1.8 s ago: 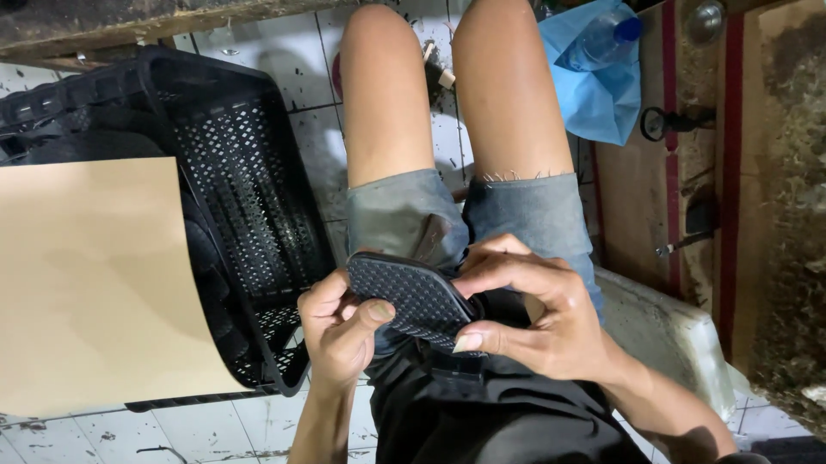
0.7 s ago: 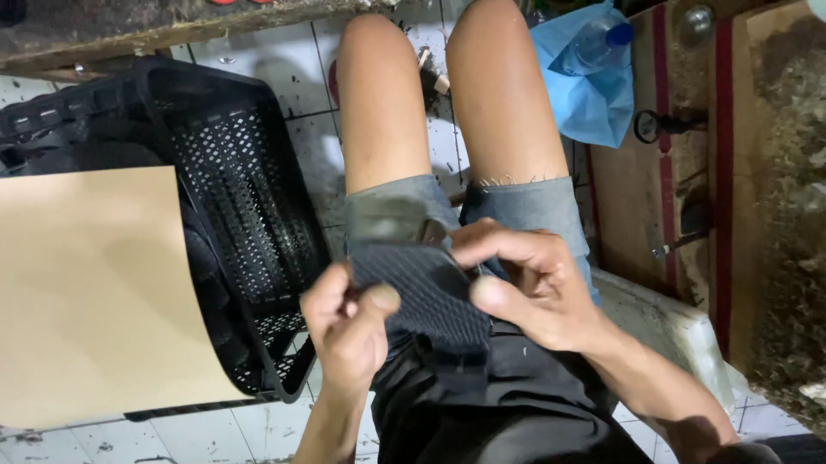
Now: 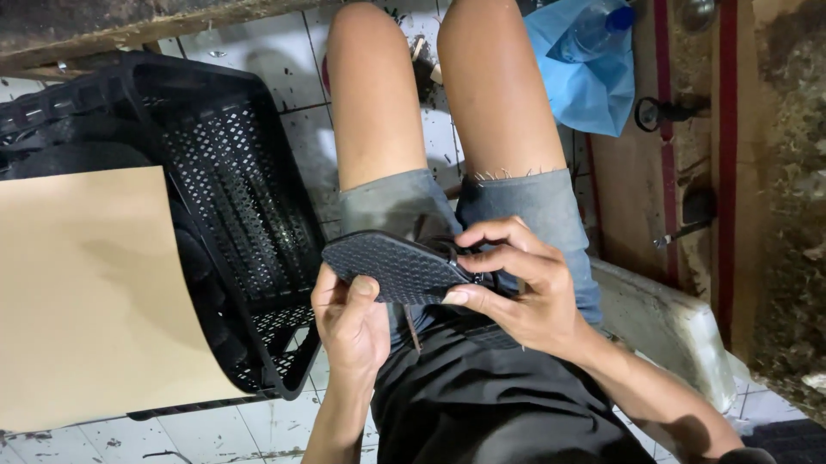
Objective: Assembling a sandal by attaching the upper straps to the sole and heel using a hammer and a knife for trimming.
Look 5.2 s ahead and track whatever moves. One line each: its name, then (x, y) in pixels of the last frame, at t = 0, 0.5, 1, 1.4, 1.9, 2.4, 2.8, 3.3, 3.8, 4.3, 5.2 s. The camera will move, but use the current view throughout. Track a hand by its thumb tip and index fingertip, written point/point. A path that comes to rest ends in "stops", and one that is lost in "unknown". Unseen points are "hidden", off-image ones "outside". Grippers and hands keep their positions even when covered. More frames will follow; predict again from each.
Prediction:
black heeled sandal: (407, 271) (407, 271) (494, 242) (459, 249) (410, 276) (402, 281) (431, 260) (442, 191) (514, 184) (546, 191) (545, 195)
left hand: (369, 281)/(361, 253) (379, 282)/(372, 254) (466, 306)/(445, 280) (475, 294)/(450, 294) (439, 321)/(406, 260) (448, 332)/(438, 307) (426, 312)/(387, 245) (461, 229)/(436, 206) (491, 199)/(488, 176) (522, 206)/(554, 158) (476, 205)/(538, 170)
right hand: (452, 299)/(461, 268) (451, 283)/(466, 275) (548, 204)/(558, 237) (523, 231)/(519, 239) (475, 342)/(502, 276) (483, 333)/(501, 290) (490, 295)/(502, 278) (479, 218)/(475, 200) (531, 230)/(567, 169) (546, 223)/(569, 168) (535, 230)/(574, 166)

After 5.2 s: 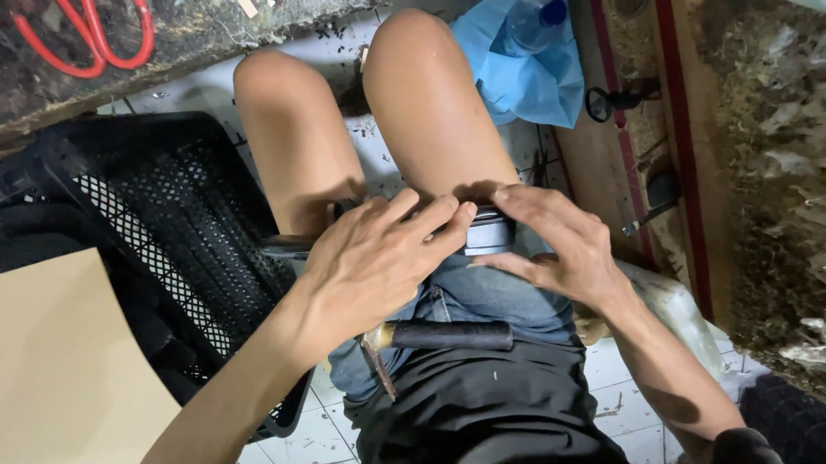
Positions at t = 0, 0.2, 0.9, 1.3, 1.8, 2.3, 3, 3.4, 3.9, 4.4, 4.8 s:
black heeled sandal: (478, 232) (479, 233) (459, 228) (462, 248) (428, 239) (427, 218) (559, 213) (582, 226) (536, 232) (451, 250) (448, 258)
left hand: (410, 251)/(465, 210) (413, 249)/(468, 213) (411, 244)/(440, 210) (411, 251)/(441, 235) (430, 210)/(410, 237) (405, 229)/(394, 204) (506, 413)/(413, 338) (477, 413)/(421, 327) (465, 399)/(428, 326) (433, 352)/(376, 393) (437, 335)/(384, 325)
right hand: (476, 265)/(500, 201) (478, 260)/(499, 206) (467, 261)/(481, 212) (459, 265)/(457, 218) (461, 263)/(450, 221) (474, 262)/(471, 212) (508, 390)/(487, 260) (506, 364)/(501, 273) (503, 383)/(493, 296) (529, 330)/(494, 319) (489, 316)/(495, 324)

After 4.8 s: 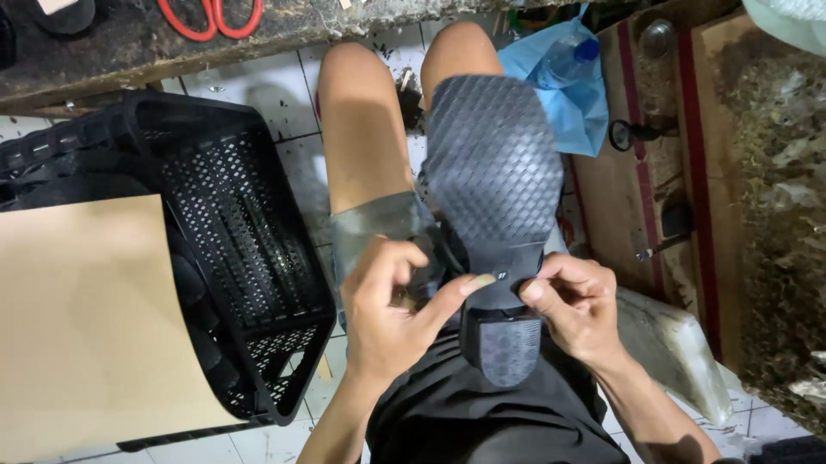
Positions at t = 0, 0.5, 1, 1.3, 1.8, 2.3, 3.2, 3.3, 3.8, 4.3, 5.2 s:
black heeled sandal: (494, 226) (456, 249) (467, 276) (484, 277) (490, 276) (482, 293) (475, 281) (481, 275) (481, 263) (469, 265) (469, 269)
left hand: (483, 285)/(435, 273) (463, 282)/(458, 282) (468, 301)/(463, 293) (493, 302)/(468, 303) (495, 292)/(478, 305) (488, 282)/(458, 276) (455, 258)/(420, 262) (457, 272)/(416, 250) (471, 280)/(457, 275) (478, 307)/(456, 285) (480, 293)/(457, 306)
right hand: (524, 286)/(526, 299) (492, 297)/(520, 275) (494, 303)/(522, 249) (497, 291)/(511, 268) (500, 265)/(516, 266) (496, 259)/(506, 268) (470, 265)/(476, 242) (477, 258)/(482, 226) (484, 272)/(494, 208) (492, 266)/(509, 267) (494, 283)/(522, 311)

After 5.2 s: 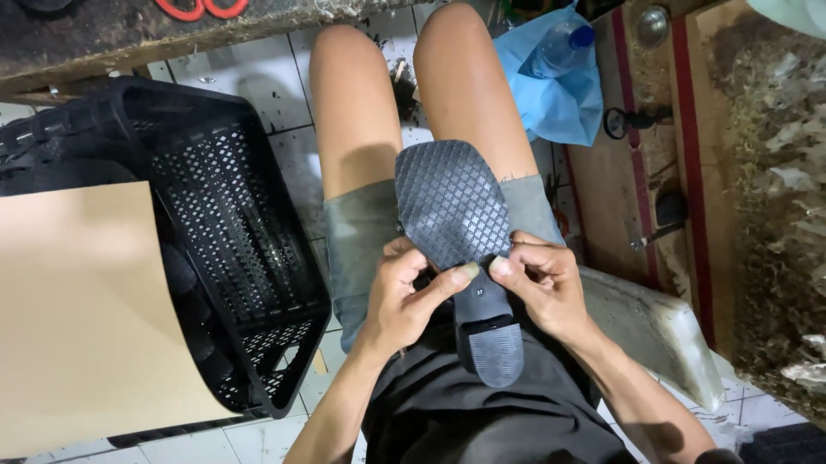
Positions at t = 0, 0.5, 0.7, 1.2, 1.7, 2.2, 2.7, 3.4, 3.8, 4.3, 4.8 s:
black heeled sandal: (465, 251) (459, 243) (455, 258) (340, 266) (429, 253) (433, 240) (440, 236) (442, 236) (443, 218) (452, 257) (447, 276)
cobbler's hammer with black grip: (507, 309) (507, 309) (507, 309) (403, 289) (555, 217) (529, 174) (546, 193) (555, 228) (555, 175) (600, 225) (673, 325)
left hand: (475, 274)/(453, 289) (454, 254)/(448, 265) (364, 253)/(377, 234) (269, 236)/(282, 157) (426, 223)/(414, 154) (441, 227)/(432, 154) (446, 240)/(430, 152) (451, 245)/(431, 150) (456, 235)/(430, 143) (460, 237)/(437, 157) (475, 313)/(451, 226)
right hand: (490, 266)/(518, 295) (477, 258)/(506, 289) (484, 272)/(504, 297) (439, 316)/(396, 288) (529, 234)/(523, 212) (491, 217)/(488, 192) (512, 222)/(509, 204) (512, 246)/(517, 226) (508, 205)/(506, 199) (543, 248)/(544, 222) (580, 338)/(584, 299)

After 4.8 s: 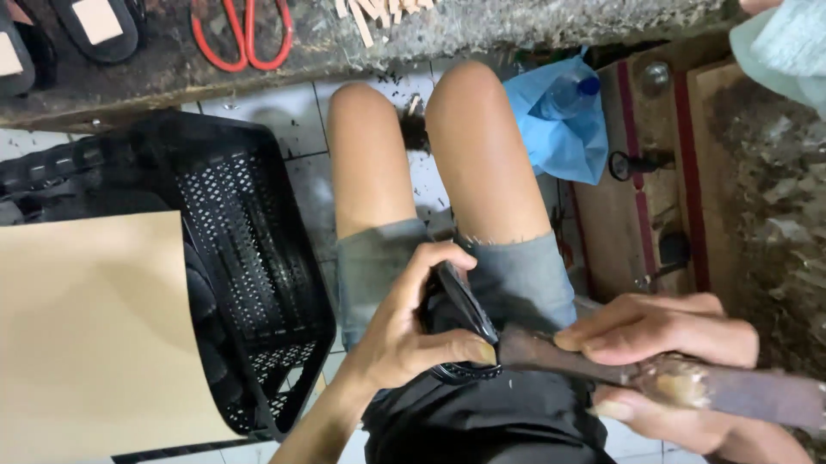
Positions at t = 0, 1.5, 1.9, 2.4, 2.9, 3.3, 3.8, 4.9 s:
black heeled sandal: (465, 316) (503, 399) (507, 300) (449, 272) (446, 272) (439, 275) (444, 280) (439, 275)
cobbler's hammer with black grip: (678, 383) (675, 393) (606, 394) (628, 418) (591, 341) (575, 345) (561, 320) (555, 276)
left hand: (491, 353)/(469, 268) (516, 432)/(527, 381) (556, 366)/(556, 317) (500, 357)/(472, 306) (482, 345)/(475, 324) (473, 355)/(457, 291) (475, 348)/(466, 304) (469, 330)/(458, 288)
right hand: (590, 385)/(594, 348) (604, 427)/(596, 393) (536, 395)/(560, 346) (566, 409)/(567, 371) (540, 349)/(544, 335) (526, 362)/(522, 335) (510, 338)/(506, 317) (515, 301)/(507, 277)

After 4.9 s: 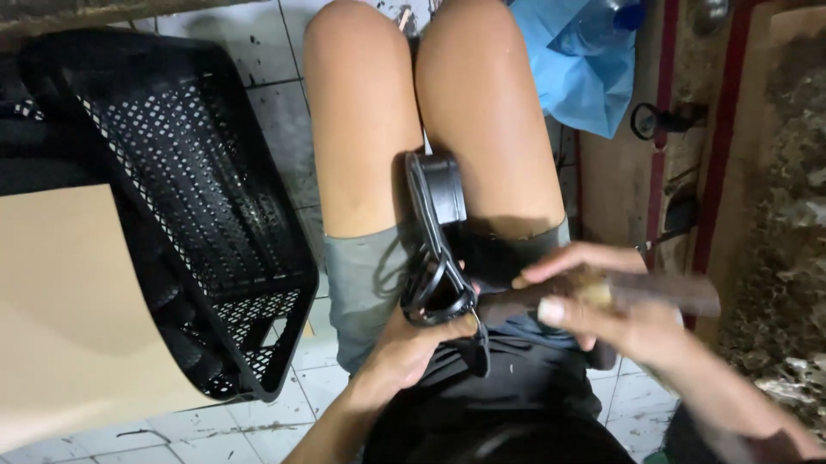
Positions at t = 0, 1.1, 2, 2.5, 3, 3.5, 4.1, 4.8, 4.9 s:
black heeled sandal: (441, 258) (470, 278) (464, 277) (471, 272) (469, 258) (472, 261) (472, 265) (475, 260) (481, 259)
cobbler's hammer with black grip: (590, 291) (590, 321) (600, 296) (599, 310) (583, 249) (593, 258) (620, 284) (594, 247) (659, 188)
left hand: (475, 327)/(462, 270) (486, 341)/(480, 222) (482, 346)/(424, 197) (468, 300)/(439, 172) (466, 290)/(448, 168) (464, 281)/(449, 177) (469, 284)/(451, 164) (449, 183)/(465, 171) (456, 187)/(472, 173)
right hand: (539, 317)/(529, 285) (530, 336)/(532, 315) (542, 329)/(538, 283) (545, 322)/(542, 287) (530, 287)/(526, 264) (538, 276)/(533, 254) (563, 300)/(552, 265) (575, 232)/(537, 226) (539, 207)/(540, 185)

